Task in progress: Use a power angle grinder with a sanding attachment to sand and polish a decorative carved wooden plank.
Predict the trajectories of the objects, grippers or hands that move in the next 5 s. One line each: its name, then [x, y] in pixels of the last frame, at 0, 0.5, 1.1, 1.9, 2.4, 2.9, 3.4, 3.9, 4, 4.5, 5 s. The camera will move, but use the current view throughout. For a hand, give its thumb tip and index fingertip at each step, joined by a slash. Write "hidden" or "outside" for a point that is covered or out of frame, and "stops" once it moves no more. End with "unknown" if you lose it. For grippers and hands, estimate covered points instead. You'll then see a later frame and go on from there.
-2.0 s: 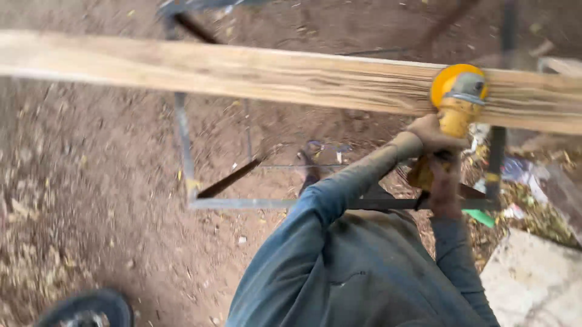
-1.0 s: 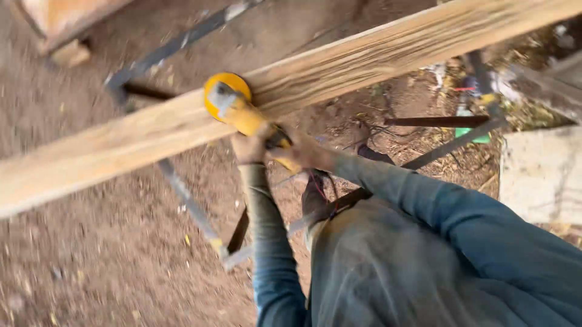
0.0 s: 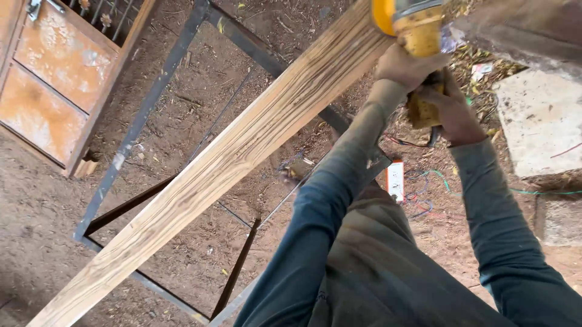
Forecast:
yellow angle grinder: [420, 47] [219, 204] [306, 180] [419, 69] [420, 48] outside outside [434, 44] [464, 18] outside [340, 124]
left hand: [446, 58]/[414, 53] [260, 185]/[257, 178] [325, 183]/[319, 174] [452, 79]/[431, 58] [442, 57]/[419, 55] outside outside [464, 53]/[447, 42] [490, 34]/[476, 15] outside [385, 91]/[375, 90]
right hand: [417, 104]/[420, 76] [242, 234]/[243, 211] [326, 218]/[324, 184] [415, 119]/[409, 105] [446, 87]/[435, 69] [520, 14]/[508, 8] [538, 7]/[527, 4] [443, 88]/[438, 73] [470, 73]/[463, 48] [463, 33]/[460, 14] [369, 156]/[357, 134]

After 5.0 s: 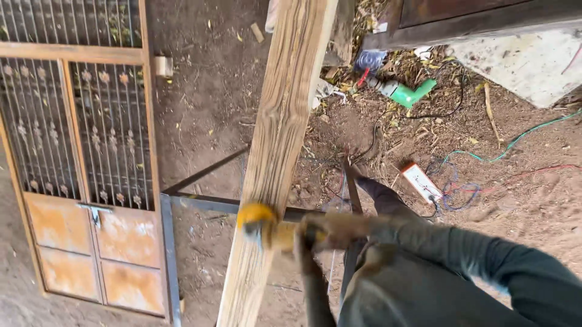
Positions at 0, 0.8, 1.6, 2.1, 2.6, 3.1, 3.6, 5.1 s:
yellow angle grinder: [284, 234] [332, 121] outside outside outside [324, 172] [284, 281] hidden
long carved wooden plank: [249, 259] [249, 259] [249, 259] [249, 259] [249, 259] [249, 259] [249, 259] [289, 282]
left hand: [305, 183]/[301, 182] [358, 126]/[350, 113] outside outside outside [353, 180]/[338, 167] [301, 273]/[301, 270] outside
right hand: [315, 252]/[304, 229] [369, 158]/[355, 140] outside outside outside [348, 220]/[339, 195] [318, 302]/[306, 271] unknown

